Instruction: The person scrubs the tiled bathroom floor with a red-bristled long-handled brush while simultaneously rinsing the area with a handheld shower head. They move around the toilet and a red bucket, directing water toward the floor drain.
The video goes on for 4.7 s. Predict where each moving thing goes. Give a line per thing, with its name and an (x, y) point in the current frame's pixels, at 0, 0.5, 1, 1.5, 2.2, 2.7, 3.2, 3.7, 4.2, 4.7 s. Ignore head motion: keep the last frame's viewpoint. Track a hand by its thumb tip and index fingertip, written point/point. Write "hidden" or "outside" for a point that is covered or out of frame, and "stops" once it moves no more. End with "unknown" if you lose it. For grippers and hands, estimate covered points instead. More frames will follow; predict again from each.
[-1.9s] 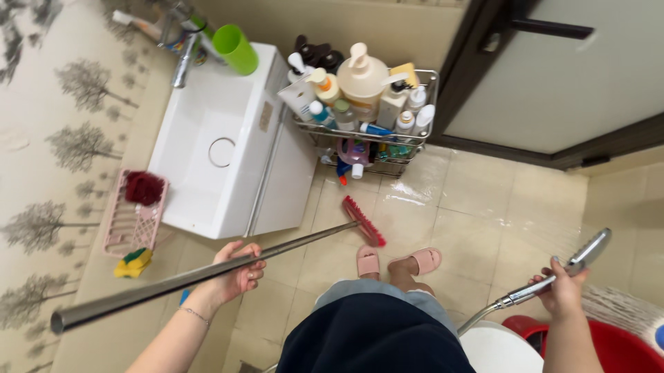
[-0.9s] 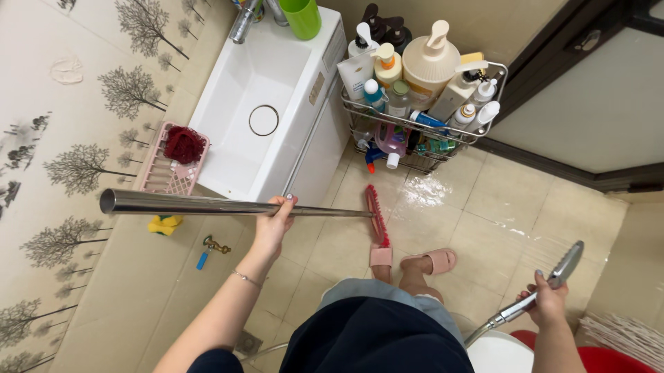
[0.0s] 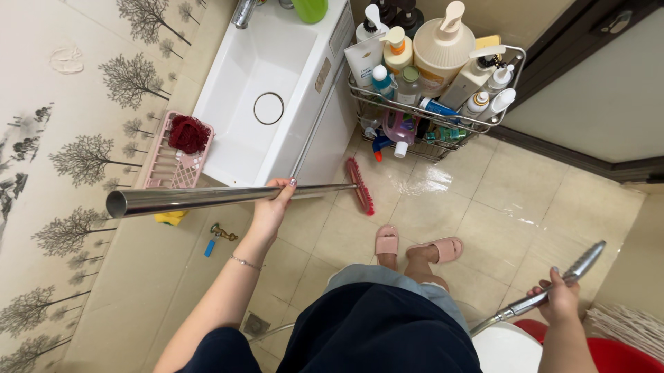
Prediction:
red-bristled long-handled floor brush: (301, 191) (303, 192) (305, 192) (310, 189) (313, 191) (338, 189) (444, 182) outside outside outside
chrome handheld shower head with hose: (571, 276) (552, 259) (551, 259) (564, 268) (541, 255) (587, 291) (605, 361) outside outside outside
left hand: (294, 182)/(295, 186) (295, 187)/(295, 186) (298, 188)/(297, 187) (303, 176)/(303, 186) (308, 180)/(305, 189) (337, 176)/(330, 186) (446, 173)/(437, 176) outside outside outside
right hand: (551, 266)/(562, 269) (533, 253)/(543, 257) (530, 255)/(541, 259) (543, 263)/(553, 267) (522, 253)/(531, 257) (564, 286)/(594, 298) (583, 351)/outside outside outside (651, 359)/outside

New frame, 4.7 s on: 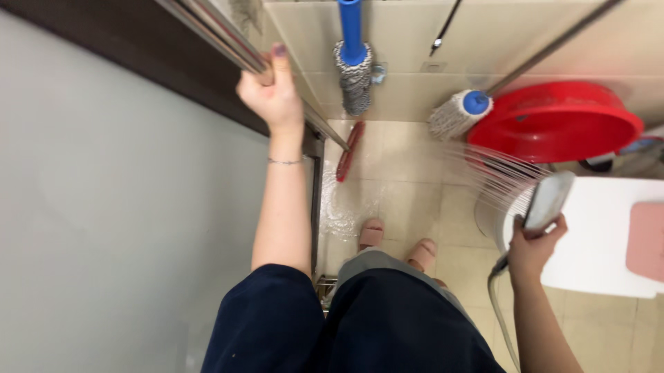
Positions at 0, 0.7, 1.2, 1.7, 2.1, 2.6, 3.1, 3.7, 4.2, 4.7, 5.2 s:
red-bristled long-handled floor brush: (309, 114) (332, 123) (386, 151) (330, 103) (345, 111) (360, 115) (406, 113) (484, 93) (488, 93) (482, 91) (483, 91)
chrome handheld shower head with hose: (542, 211) (543, 261) (566, 329) (526, 294) (497, 260) (438, 203) (442, 182) (472, 173) (465, 187) (472, 185) (463, 190)
left hand: (278, 47)/(280, 67) (304, 79)/(306, 96) (366, 119)/(364, 128) (293, 53)/(294, 70) (318, 72)/(318, 87) (334, 81)/(332, 98) (388, 89)/(384, 104) (471, 70)/(461, 83) (473, 66)/(462, 82) stops
right hand: (517, 220)/(554, 215) (519, 269)/(558, 271) (537, 321)/(570, 338) (498, 295)/(523, 300) (470, 272)/(491, 283) (432, 222)/(452, 221) (442, 195)/(454, 190) (476, 188)/(483, 182) (477, 195)/(476, 192) (487, 194)/(485, 191) (479, 198)/(477, 196)

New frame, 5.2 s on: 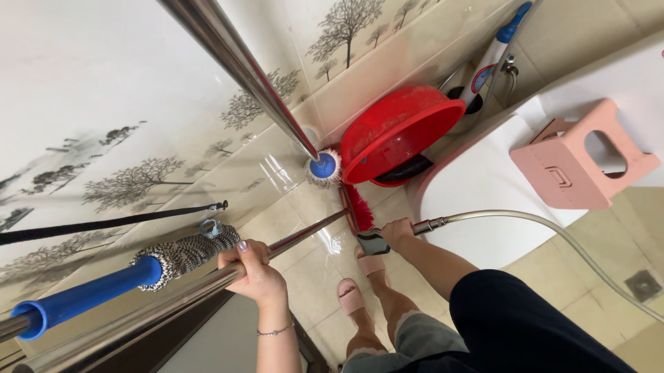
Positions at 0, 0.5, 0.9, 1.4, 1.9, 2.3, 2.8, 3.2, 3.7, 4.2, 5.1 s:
red-bristled long-handled floor brush: (278, 247) (280, 262) (253, 315) (300, 292) (477, 346) (342, 331) (166, 343) (242, 287) (413, 326) (474, 322) outside
chrome handheld shower head with hose: (378, 240) (369, 256) (357, 290) (411, 364) outside outside outside outside outside outside outside
left hand: (242, 242)/(246, 258) (246, 256)/(249, 271) (212, 313)/(216, 328) (261, 279)/(265, 288) (468, 334)/(464, 335) (310, 296)/(300, 295) (99, 316)/(84, 320) (207, 257)/(199, 258) (423, 280)/(411, 283) (455, 304)/(453, 309) outside
right hand: (394, 239)/(393, 236) (387, 256)/(385, 254) (373, 303)/(376, 291) outside outside outside outside outside outside outside outside

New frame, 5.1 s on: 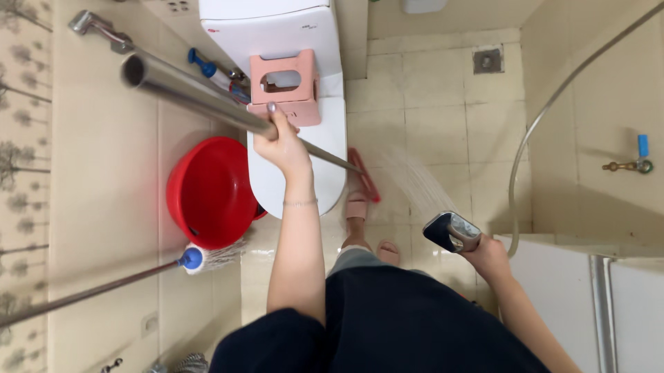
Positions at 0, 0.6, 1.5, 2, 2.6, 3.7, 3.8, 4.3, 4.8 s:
red-bristled long-handled floor brush: (309, 148) (400, 127) (335, 102) (451, 23) (412, 78) (428, 57) (398, 59) (380, 88) (375, 89)
chrome handheld shower head with hose: (456, 234) (451, 217) (462, 166) (511, 128) (503, 119) (503, 135) (495, 125) (487, 101) (497, 132)
left hand: (278, 108)/(288, 124) (392, 115)/(392, 123) (312, 100)/(318, 107) (450, 42)/(447, 36) (404, 88)/(397, 99) (424, 65)/(424, 70) (389, 65)/(389, 64) (377, 96)/(380, 102) (365, 101)/(363, 100)
right hand: (460, 250)/(475, 245) (446, 231)/(462, 229) (463, 172)/(476, 168) (506, 141)/(520, 137) (489, 128)/(504, 131) (491, 146)/(505, 149) (482, 137)/(494, 139) (471, 115)/(483, 116) (487, 145)/(497, 145)

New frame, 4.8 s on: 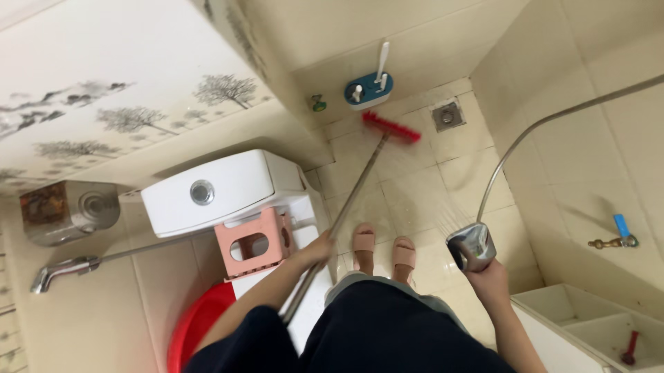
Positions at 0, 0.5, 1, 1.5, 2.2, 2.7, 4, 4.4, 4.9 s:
red-bristled long-handled floor brush: (340, 220) (345, 209) (387, 178) (367, 213) (416, 223) (399, 138) (355, 154) (370, 151) (367, 165)
chrome handheld shower head with hose: (472, 250) (550, 267) (554, 290) (541, 333) (539, 348) (540, 319) (462, 304) (445, 306) (450, 297)
left hand: (334, 240)/(332, 231) (336, 227)/(332, 216) (381, 196)/(370, 198) (347, 233)/(340, 224) (396, 237)/(389, 233) (385, 157)/(376, 158) (332, 160)/(325, 159) (348, 158)/(341, 154) (342, 172)/(338, 173)
right hand: (465, 268)/(476, 262) (510, 263)/(517, 272) (513, 281)/(520, 290) (506, 322)/(508, 341) (504, 333)/(504, 353) (505, 307)/(508, 321) (448, 320)/(464, 330) (432, 324)/(444, 329) (434, 311)/(444, 318)

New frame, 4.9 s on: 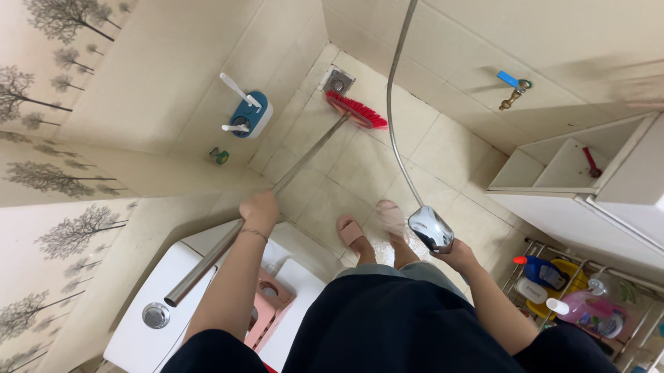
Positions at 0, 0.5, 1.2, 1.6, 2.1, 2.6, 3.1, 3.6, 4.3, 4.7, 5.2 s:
red-bristled long-handled floor brush: (285, 179) (292, 182) (279, 235) (300, 215) (308, 205) (272, 283) (298, 199) (242, 280) (247, 200) (216, 206) (249, 184)
chrome handheld shower head with hose: (433, 231) (401, 224) (448, 165) (474, 158) (453, 159) (406, 171) (428, 170) (447, 183) (426, 219) (408, 227) (448, 250)
left hand: (268, 202)/(268, 204) (280, 200)/(278, 199) (273, 255)/(267, 260) (297, 243)/(296, 245) (311, 229)/(304, 231) (269, 310)/(259, 312) (297, 221)/(291, 222) (240, 303)/(230, 307) (225, 212)/(222, 208) (253, 198)/(251, 194) (227, 179)/(224, 184)
right hand: (428, 253)/(440, 252) (406, 248)/(413, 241) (424, 177)/(430, 181) (444, 161)/(451, 167) (422, 175)/(429, 171) (401, 199)/(408, 195) (412, 199)/(417, 191) (441, 208)/(452, 207) (435, 244)/(436, 237) (426, 246)/(424, 236) (450, 272)/(465, 265)

